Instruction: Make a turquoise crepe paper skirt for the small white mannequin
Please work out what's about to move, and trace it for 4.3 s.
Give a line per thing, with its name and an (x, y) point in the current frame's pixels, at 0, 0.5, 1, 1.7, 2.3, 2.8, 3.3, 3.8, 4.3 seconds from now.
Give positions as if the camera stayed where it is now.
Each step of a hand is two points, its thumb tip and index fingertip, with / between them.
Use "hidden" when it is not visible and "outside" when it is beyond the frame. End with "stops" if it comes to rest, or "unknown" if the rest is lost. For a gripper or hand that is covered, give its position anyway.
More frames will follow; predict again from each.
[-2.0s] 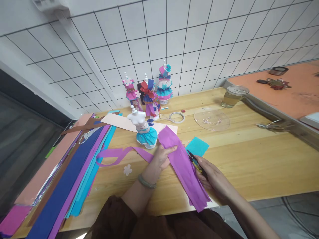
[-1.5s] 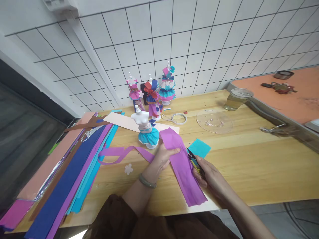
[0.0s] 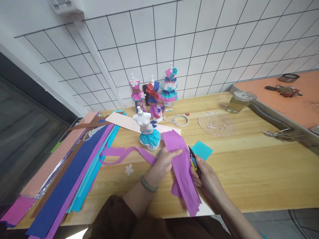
wide purple crepe paper strip: (184, 171) (185, 172) (185, 173) (187, 175) (187, 173) (185, 172) (185, 178) stops
left hand: (184, 151)/(181, 144) (184, 151)/(181, 144) (187, 153)/(182, 144) (188, 154)/(184, 145) (188, 155)/(183, 144) (188, 153)/(184, 145) (179, 146)/(174, 137) (178, 145)/(170, 136) (180, 147)/(172, 136)
right hand: (195, 157)/(192, 164) (196, 157)/(189, 151) (197, 155)/(190, 149) (198, 155)/(191, 149) (197, 156)/(191, 156) (191, 161)/(187, 155) (188, 167)/(187, 169) (194, 158)/(197, 173) (194, 159)/(194, 172)

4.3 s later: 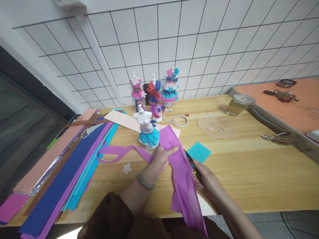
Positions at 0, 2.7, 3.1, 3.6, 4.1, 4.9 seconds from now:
black and yellow cutter: (193, 166) hidden (193, 161) (194, 161) stops
left hand: (179, 148)/(171, 137) (182, 151)/(179, 143) (182, 152)/(179, 144) (182, 153)/(180, 144) (182, 154)/(179, 143) (185, 157)/(183, 143)

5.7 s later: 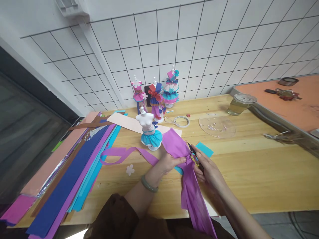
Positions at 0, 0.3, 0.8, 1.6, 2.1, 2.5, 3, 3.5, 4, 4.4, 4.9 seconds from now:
black and yellow cutter: (196, 158) (195, 158) (195, 158) (193, 157) (193, 156) (193, 155) (193, 155) (193, 154) (194, 154) stops
narrow purple crepe paper ribbon: (127, 153) (127, 153) (127, 153) (127, 153) (127, 153) (127, 153) (124, 167) (133, 172) (133, 170) (136, 170) (136, 170)
left hand: (189, 160)/(186, 143) (189, 160)/(186, 143) (188, 161)/(186, 145) (183, 149)/(176, 138) (184, 150)/(178, 140) (184, 151)/(179, 140) (186, 154)/(183, 144) (187, 154)/(183, 145) (188, 155)/(185, 146) stops

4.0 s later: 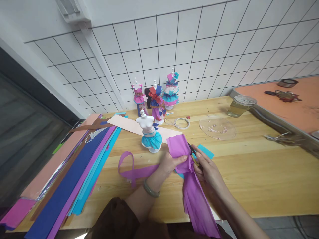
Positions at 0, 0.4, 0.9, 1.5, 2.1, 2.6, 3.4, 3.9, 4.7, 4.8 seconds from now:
black and yellow cutter: (194, 156) (195, 155) (195, 154) (194, 154) (189, 156) (194, 156) (196, 156) (196, 155) (215, 150) (220, 148)
left hand: (188, 157)/(186, 148) (189, 159)/(187, 148) (190, 159)/(187, 150) (189, 159)/(187, 149) (181, 149)/(173, 138) (187, 155)/(186, 148) (188, 156)/(186, 148) (190, 158)/(188, 150) (186, 154)/(183, 148) (183, 151)/(181, 147)
right hand: (196, 153)/(191, 146) (197, 152)/(191, 145) (196, 151)/(191, 144) (196, 152)/(188, 149) (192, 155)/(186, 154) (195, 152)/(188, 147) (197, 152)/(190, 146) (197, 151)/(190, 145) (216, 150)/(217, 144) (221, 153)/(228, 148)

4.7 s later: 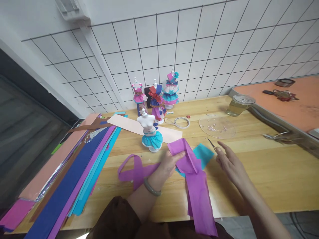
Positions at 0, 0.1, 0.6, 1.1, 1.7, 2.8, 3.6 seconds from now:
wide purple crepe paper strip: (196, 182) (196, 182) (194, 184) (192, 177) (186, 170) (164, 169) (163, 171)
black and yellow cutter: (215, 149) (220, 147) hidden hidden hidden (209, 171) (209, 171)
left hand: (186, 153)/(184, 147) (184, 150)/(182, 146) (185, 149)/(183, 144) (198, 164)/(197, 152) (176, 194)/(179, 179) (149, 192)/(151, 180) (143, 195)/(148, 183)
right hand: (216, 149)/(217, 143) (221, 152)/(227, 146) (213, 149)/(212, 145) (198, 133)/(198, 131) (215, 138)/(215, 135) (197, 167)/(201, 158) (197, 166)/(200, 162)

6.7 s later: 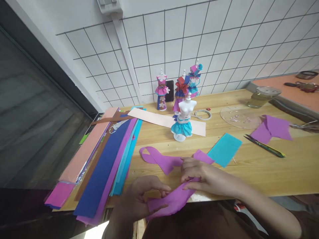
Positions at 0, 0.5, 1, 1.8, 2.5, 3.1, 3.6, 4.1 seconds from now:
wide purple crepe paper strip: (179, 195) (180, 178) (176, 170) (171, 174) (171, 173) (173, 176) (170, 175) (171, 173)
narrow purple crepe paper ribbon: (162, 161) (162, 161) (162, 161) (153, 154) (150, 143) stops
small pale paper flower: hidden hidden hidden hidden (159, 156) (159, 156) (156, 142) (149, 141)
left hand: (168, 204)/(169, 194) (144, 169)/(144, 162) (142, 170)/(143, 160) (144, 173)/(145, 162) (141, 170)/(142, 161) (144, 171)/(145, 161) (144, 168)/(144, 162) (138, 166)/(136, 159)
right hand: (184, 189)/(183, 188) (204, 176)/(196, 173) (212, 158)/(208, 157) (165, 156)/(162, 159) (175, 157)/(171, 153) (172, 157)/(169, 159) (161, 144)/(160, 143) (183, 173)/(176, 167)

